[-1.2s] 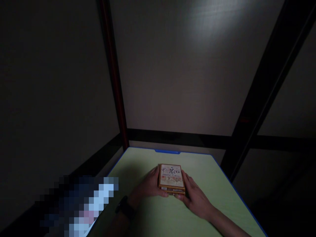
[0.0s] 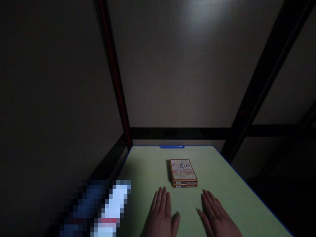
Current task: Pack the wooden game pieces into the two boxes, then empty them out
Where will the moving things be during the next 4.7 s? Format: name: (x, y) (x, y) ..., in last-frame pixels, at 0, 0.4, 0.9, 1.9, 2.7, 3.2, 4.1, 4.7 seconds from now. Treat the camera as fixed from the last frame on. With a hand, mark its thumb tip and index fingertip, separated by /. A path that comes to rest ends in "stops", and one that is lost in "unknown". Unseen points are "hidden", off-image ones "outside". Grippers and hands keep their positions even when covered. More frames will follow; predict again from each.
orange printed box lid: (183, 170) (183, 170) (182, 170) (181, 169) (182, 167) (204, 162) (208, 167) (208, 167)
white cardboard box tray: hidden hidden hidden hidden (183, 181) (183, 181) (182, 177) (179, 173)
left hand: (177, 216)/(170, 193) (173, 211)/(177, 212) (177, 186)/(166, 185) (182, 190)/(176, 195) (182, 191)/(176, 194) (181, 191)/(176, 194) (181, 191)/(176, 195) (165, 173)/(168, 177)
right hand: (199, 215)/(198, 196) (204, 202)/(205, 209) (190, 186)/(181, 159) (186, 190)/(173, 159) (187, 185)/(173, 156) (208, 176)/(198, 152) (186, 192)/(176, 161) (178, 186)/(172, 159)

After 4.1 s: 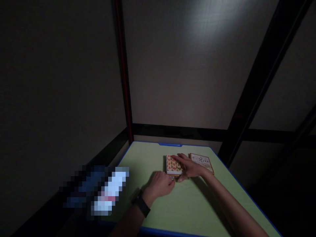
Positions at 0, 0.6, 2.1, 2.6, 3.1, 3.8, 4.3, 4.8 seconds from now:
white cardboard box tray: (175, 167) (173, 163) (152, 151) (151, 151) (147, 148) (143, 154) (142, 148) (134, 149)
bunch of round wooden game pieces: (173, 164) (172, 161) hidden hidden hidden (149, 156) (150, 154) (149, 152)
left hand: (174, 181)/(170, 186) (161, 165)/(163, 169) (155, 151)/(151, 144) (153, 151)/(151, 145) (148, 150)/(147, 144) (145, 149)/(146, 144) (143, 149)/(143, 144) (127, 145)/(131, 139)
right hand: (179, 183)/(172, 156) (172, 178)/(168, 154) unknown

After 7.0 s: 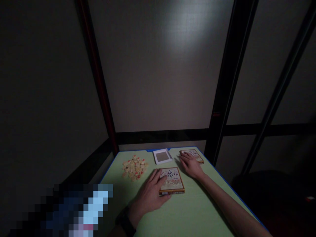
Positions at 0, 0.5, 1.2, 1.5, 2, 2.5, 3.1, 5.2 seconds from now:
orange printed box lid: (171, 180) (171, 180) (167, 180) (168, 179) (159, 186) (180, 171) (193, 179) (193, 179)
white cardboard box tray: hidden hidden hidden hidden hidden (159, 188) (159, 188) (124, 171)
bunch of round wooden game pieces: (134, 168) (134, 168) (135, 164) (134, 162) (131, 162) (124, 160) stops
bunch of round wooden game pieces: hidden hidden hidden hidden hidden (159, 186) (159, 186) (124, 166)
left hand: (167, 197)/(167, 177) (167, 196)/(168, 177) (147, 171)/(147, 164) (145, 165)/(145, 159) (145, 167)/(146, 159) (143, 169)/(147, 168) (144, 172)/(146, 179) (119, 161)/(123, 155)
right hand: (181, 160)/(177, 156) (172, 161)/(171, 161) (171, 200)/(163, 172) (170, 199)/(162, 171) (159, 207)/(153, 176) (183, 187)/(175, 162) (188, 195)/(177, 172) (121, 155)/(117, 156)

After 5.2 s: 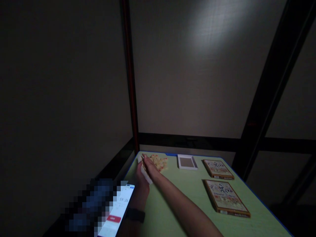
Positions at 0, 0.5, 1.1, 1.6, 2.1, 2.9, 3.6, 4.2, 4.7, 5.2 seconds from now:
white cardboard box tray: (145, 171) (154, 161) (155, 161) (151, 161) (153, 162) (140, 164) (161, 165) (215, 165) (216, 169) (189, 161)
bunch of round wooden game pieces: (146, 166) hidden hidden (156, 171) (158, 168) (152, 167) hidden hidden hidden hidden
left hand: (141, 161)/(144, 155) (156, 163)/(152, 155) (154, 163)/(152, 157) (150, 163)/(150, 158) (152, 164)/(152, 158) (136, 163)/(137, 161) (153, 163)/(158, 158) (193, 196)/(194, 187) (234, 221)/(219, 185) (233, 222)/(216, 186)

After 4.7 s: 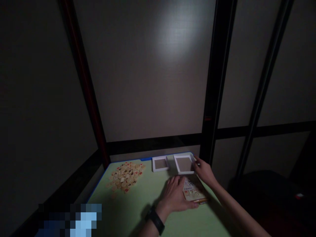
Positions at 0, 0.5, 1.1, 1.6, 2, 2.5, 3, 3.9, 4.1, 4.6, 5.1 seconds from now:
orange printed box lid: (194, 189) (189, 191) (194, 174) (191, 167) (192, 168) stops
white cardboard box tray: (185, 164) (162, 162) (162, 161) (162, 161) (160, 159) (160, 160) (160, 156) (159, 158) stops
left hand: (198, 208)/(187, 179) (198, 209)/(185, 180) (181, 183)/(173, 166) (158, 168)/(160, 167) (156, 168)/(159, 164) (151, 179)/(154, 167) (153, 181)/(155, 169) (148, 179)/(151, 173) (136, 183)/(136, 180) (129, 190)/(129, 184) (127, 189)/(131, 183)
right hand: (194, 162)/(191, 156) (168, 155)/(169, 155) (198, 167)/(196, 163) (197, 163)/(197, 160) (196, 165)/(196, 160) (163, 165)/(161, 159) (164, 162)/(162, 163) (164, 164)/(160, 161) (159, 168)/(155, 164) (155, 170)/(152, 167) (139, 183)/(135, 181)

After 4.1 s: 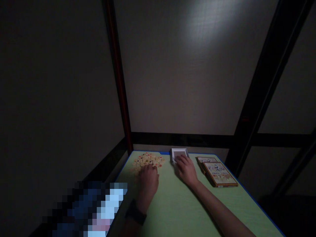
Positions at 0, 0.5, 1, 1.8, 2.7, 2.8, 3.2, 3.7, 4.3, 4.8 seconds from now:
left hand: (156, 174)/(156, 171) (149, 178)/(149, 173) (147, 177)/(151, 173) (144, 173)/(146, 171) (155, 177)/(157, 175) (154, 176)/(156, 173) (141, 177)/(140, 175) (139, 180)/(138, 178) (144, 176)/(148, 175) (148, 178)/(150, 175)
right hand: (179, 164)/(174, 159) (175, 166)/(172, 162) (159, 175)/(155, 172) (152, 167)/(151, 168) (163, 176)/(160, 175) (163, 175)/(160, 175) (159, 173)/(158, 174) (143, 175)/(144, 174) (166, 166)/(166, 172) (163, 169)/(165, 174)

